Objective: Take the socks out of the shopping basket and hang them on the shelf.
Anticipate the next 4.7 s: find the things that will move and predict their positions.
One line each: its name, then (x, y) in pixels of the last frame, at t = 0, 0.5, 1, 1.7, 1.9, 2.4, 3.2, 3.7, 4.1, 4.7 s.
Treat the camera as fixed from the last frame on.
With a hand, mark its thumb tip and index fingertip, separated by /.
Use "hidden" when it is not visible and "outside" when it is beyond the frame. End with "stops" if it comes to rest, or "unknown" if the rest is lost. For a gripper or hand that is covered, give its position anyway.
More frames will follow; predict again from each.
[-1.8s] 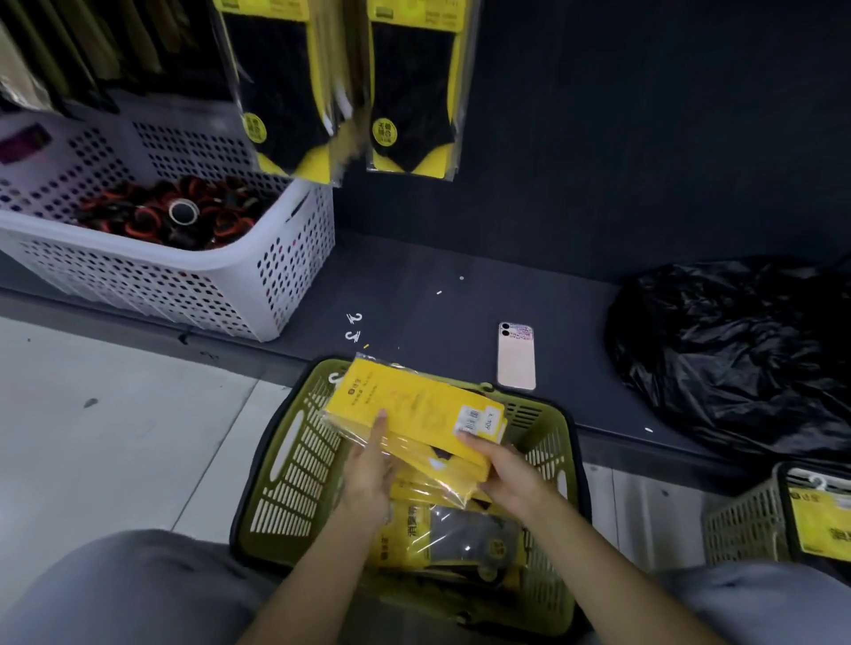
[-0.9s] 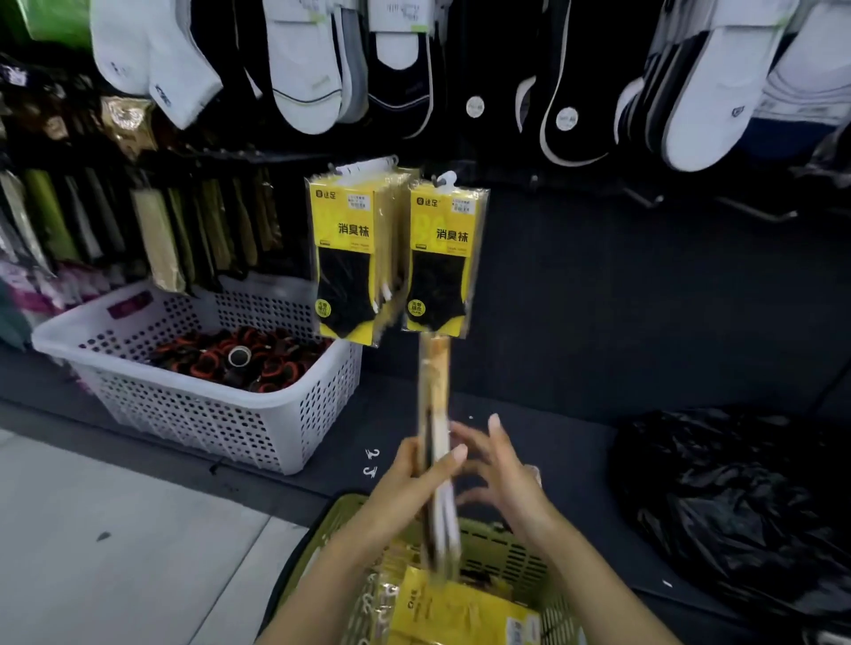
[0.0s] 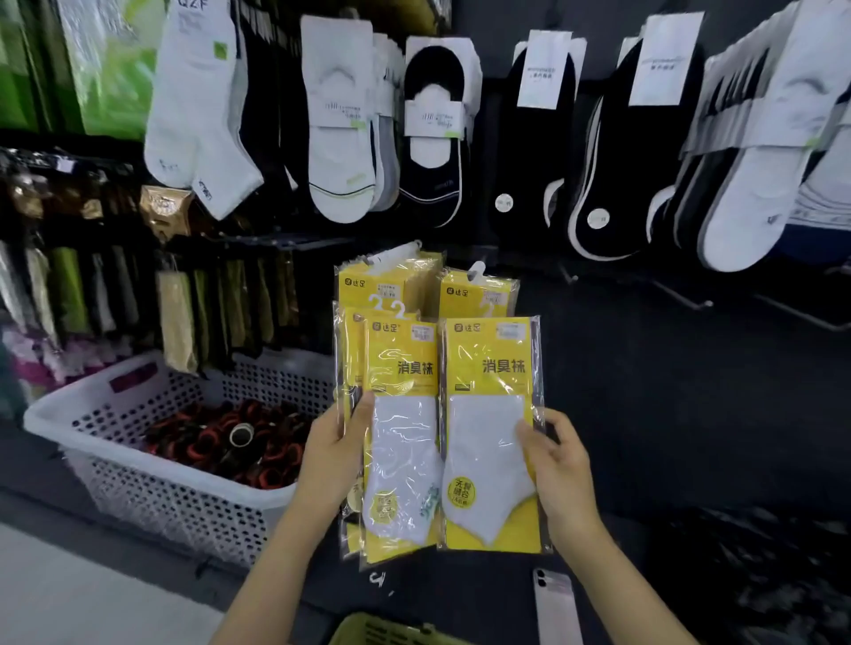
yellow pack of plain white socks: (491, 434) (459, 367) (471, 336) (464, 280) (464, 280) hidden hidden hidden hidden hidden
yellow pack of white socks with green logo: (402, 439) (352, 409) (378, 429) (466, 428) (487, 390) (470, 352) (478, 339) (478, 339) hidden hidden
yellow pack of black socks with orange logo: (350, 419) (287, 368) (312, 383) (365, 437) (354, 440) (364, 445) (424, 451) (472, 390) (470, 367) (467, 345)
left hand: (371, 391)/(381, 426) (308, 374)/(296, 422) (331, 393)/(356, 409) (341, 405)/(346, 432) (328, 406)/(324, 445) (338, 406)/(327, 444) (398, 425)/(419, 429) (410, 432)/(427, 414) (427, 448)/(426, 421) (447, 632)/(436, 613)
right hand: (518, 422)/(520, 417) (491, 367)/(493, 369) (493, 348)/(511, 360) (485, 388)/(479, 384) (506, 351)/(503, 350) (485, 334)/(486, 348) (440, 414)/(434, 419) (489, 360)/(482, 364) (486, 351)/(491, 363) outside

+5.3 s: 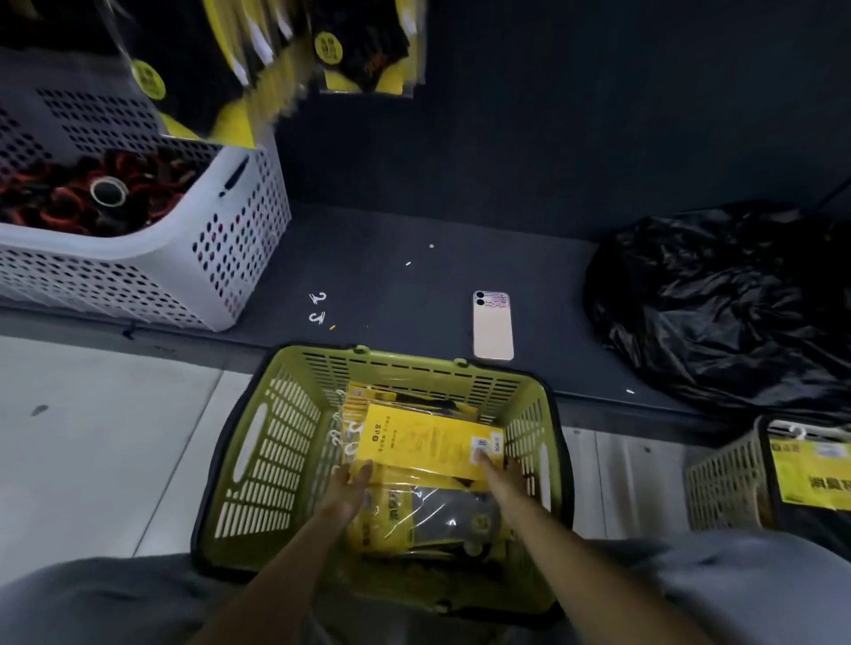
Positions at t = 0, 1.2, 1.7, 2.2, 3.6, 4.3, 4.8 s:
yellow pack of black socks with red logo: (429, 443) (367, 294) (411, 329) (350, 25) outside outside hidden
yellow pack of plain white socks: hidden (347, 263) (369, 278) (199, 66) (345, 39) (339, 72) (340, 28)
left hand: (370, 459)/(363, 465) (303, 234)/(385, 246) (351, 261)/(340, 239) outside outside (240, 61)/(221, 8) (229, 44)/(225, 7)
right hand: (476, 450)/(492, 456) (333, 332)/(389, 227) (379, 224)/(360, 234) (405, 10)/(386, 7) outside outside outside

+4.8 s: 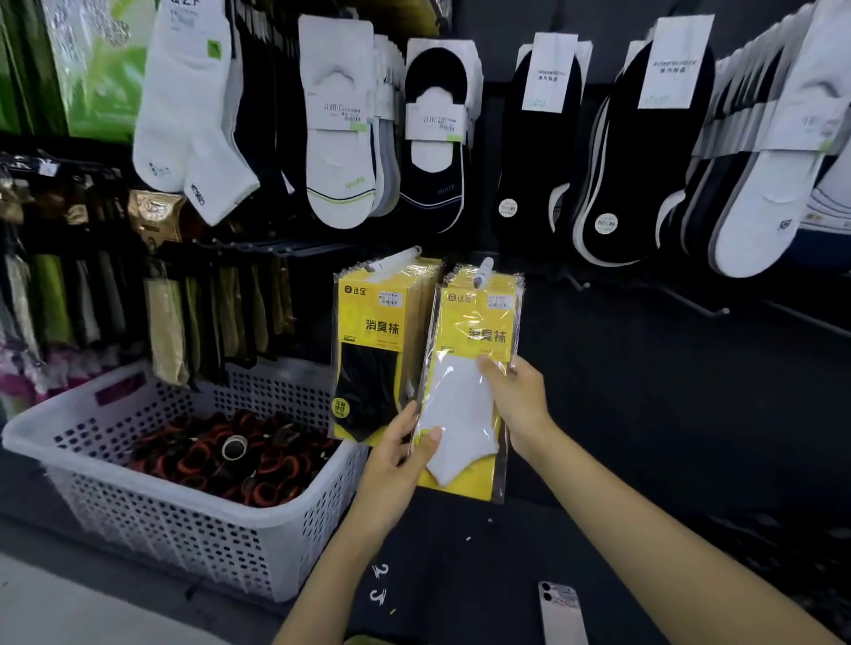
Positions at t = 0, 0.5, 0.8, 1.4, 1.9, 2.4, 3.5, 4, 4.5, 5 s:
yellow pack of plain white socks: (468, 391) (468, 360) (468, 360) (468, 360) (468, 360) (468, 360) hidden hidden hidden hidden
yellow pack of gray socks with dark logo: hidden hidden outside outside outside (502, 551) (463, 365) (472, 334) (475, 266) (475, 266)
yellow pack of black socks with olive logo: hidden hidden hidden hidden outside (441, 569) (342, 424) (369, 422) (437, 452) (492, 401)
yellow pack of plain black socks: hidden hidden hidden hidden hidden (365, 456) (271, 337) (302, 343) (374, 385) (349, 426)
left hand: (438, 430)/(420, 394) (457, 555)/(441, 530) outside outside outside (456, 514)/(443, 508) (307, 364)/(290, 412) (335, 367)/(312, 416) (404, 386)/(407, 391) (323, 374)/(304, 428)
right hand: (480, 358)/(476, 360) (526, 530)/(522, 532) outside outside outside (548, 529)/(577, 492) (488, 324)/(487, 329) (509, 345)/(520, 353) (455, 370)/(454, 360) (505, 321)/(497, 321)

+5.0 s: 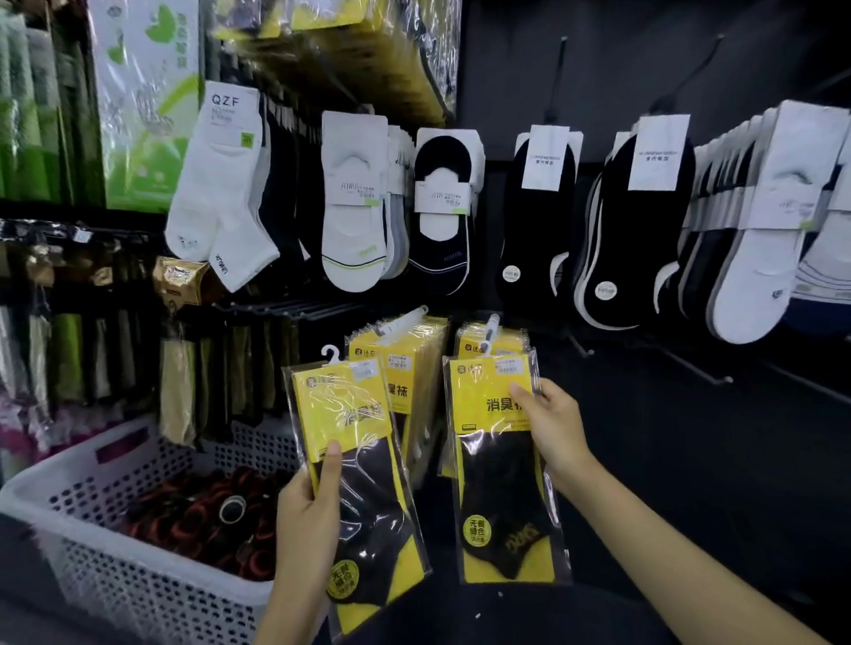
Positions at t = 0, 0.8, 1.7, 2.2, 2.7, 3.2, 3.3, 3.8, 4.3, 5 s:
yellow pack of black socks with olive logo: (503, 468) (482, 410) (491, 342) hidden hidden hidden hidden hidden hidden hidden
yellow pack of plain black socks: (356, 492) (385, 511) (492, 469) (486, 418) (471, 420) stops
yellow pack of white socks with green logo: outside outside outside outside outside outside outside outside outside (516, 556)
yellow pack of black socks with red logo: hidden hidden (506, 473) hidden hidden hidden hidden hidden outside hidden
left hand: (334, 442)/(313, 499) (365, 462)/(339, 514) (443, 491)/(454, 465) (455, 435)/(449, 423) (455, 626)/(439, 600) outside outside outside outside (481, 519)/(473, 491)
right hand: (513, 385)/(505, 385) (504, 431)/(502, 435) (510, 411)/(501, 411) (503, 400)/(501, 403) (534, 644)/(530, 636) outside outside outside outside (540, 492)/(546, 475)

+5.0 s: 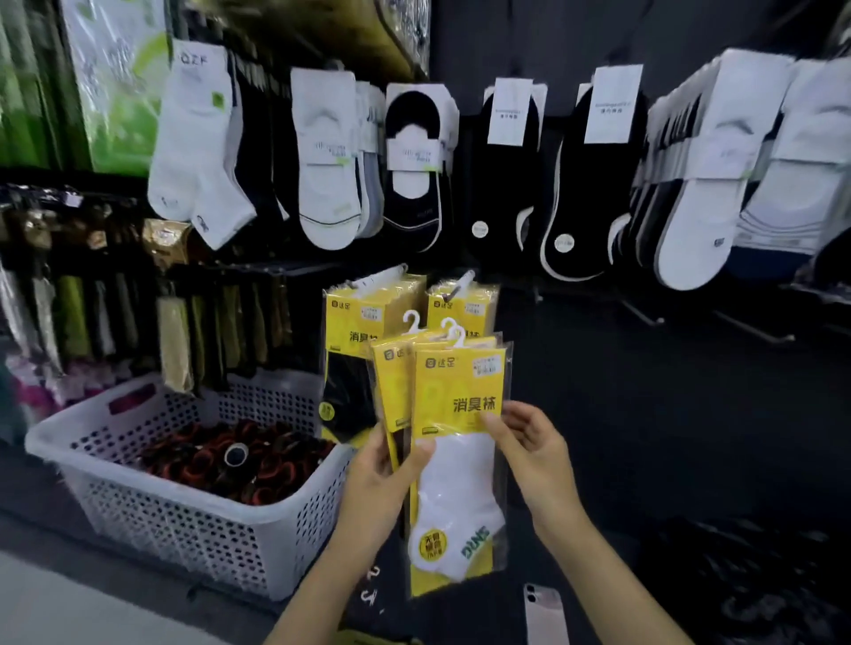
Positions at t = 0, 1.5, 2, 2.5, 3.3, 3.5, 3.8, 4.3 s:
yellow pack of white socks with green logo: (456, 465) (446, 296) (446, 296) (446, 296) hidden hidden hidden hidden
yellow pack of black socks with red logo: (395, 392) (328, 398) (417, 410) (432, 384) (430, 320) (430, 320) (430, 320) hidden
yellow pack of black socks with red logo: hidden (299, 366) (337, 416) (309, 409) (375, 427) (413, 431) (457, 414) (448, 385)
left hand: (430, 439)/(427, 418) (334, 379)/(340, 397) (323, 379)/(311, 426) (287, 376)/(272, 419) (359, 387)/(365, 412) (389, 397)/(401, 396) (414, 408)/(416, 380) (427, 366)/(418, 353)
right hand: (484, 418)/(493, 405) (428, 364)/(417, 373) (463, 371)/(456, 364) (466, 346)/(460, 346) (420, 379)/(413, 385) (437, 379)/(431, 384) (482, 369)/(476, 369) (472, 353)/(469, 365)

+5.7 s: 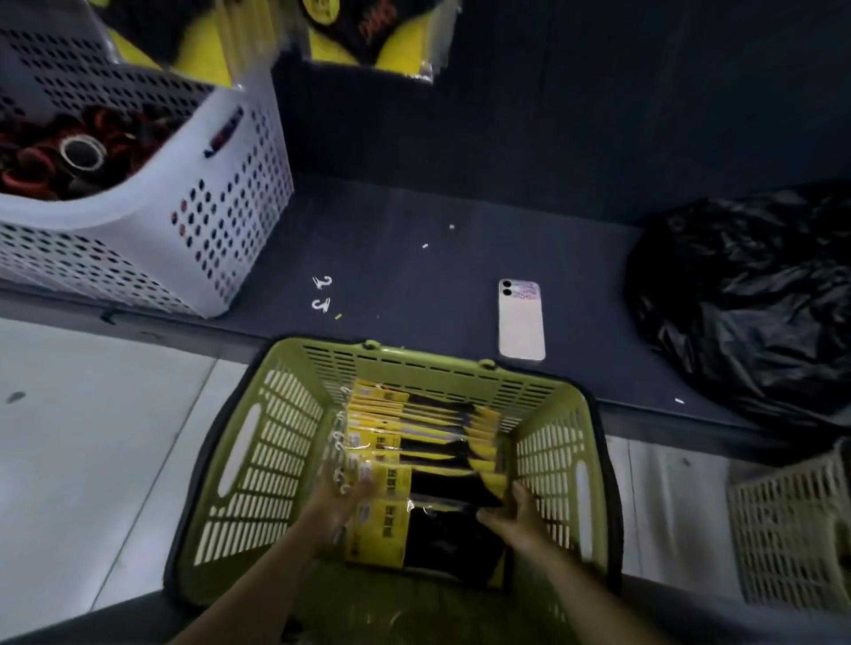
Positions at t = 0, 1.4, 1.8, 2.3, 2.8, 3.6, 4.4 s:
yellow pack of black socks with red logo: (425, 539) (448, 239) (327, 118) outside outside hidden hidden
bunch of yellow packs of dark socks: (428, 481) (389, 328) (102, 126) (8, 180) hidden outside outside
left hand: (373, 479)/(355, 457) (206, 150)/(176, 147) (238, 41)/(262, 68) outside outside outside outside
right hand: (479, 519)/(508, 484) (572, 244)/(548, 234) (476, 134)/(467, 141) unknown

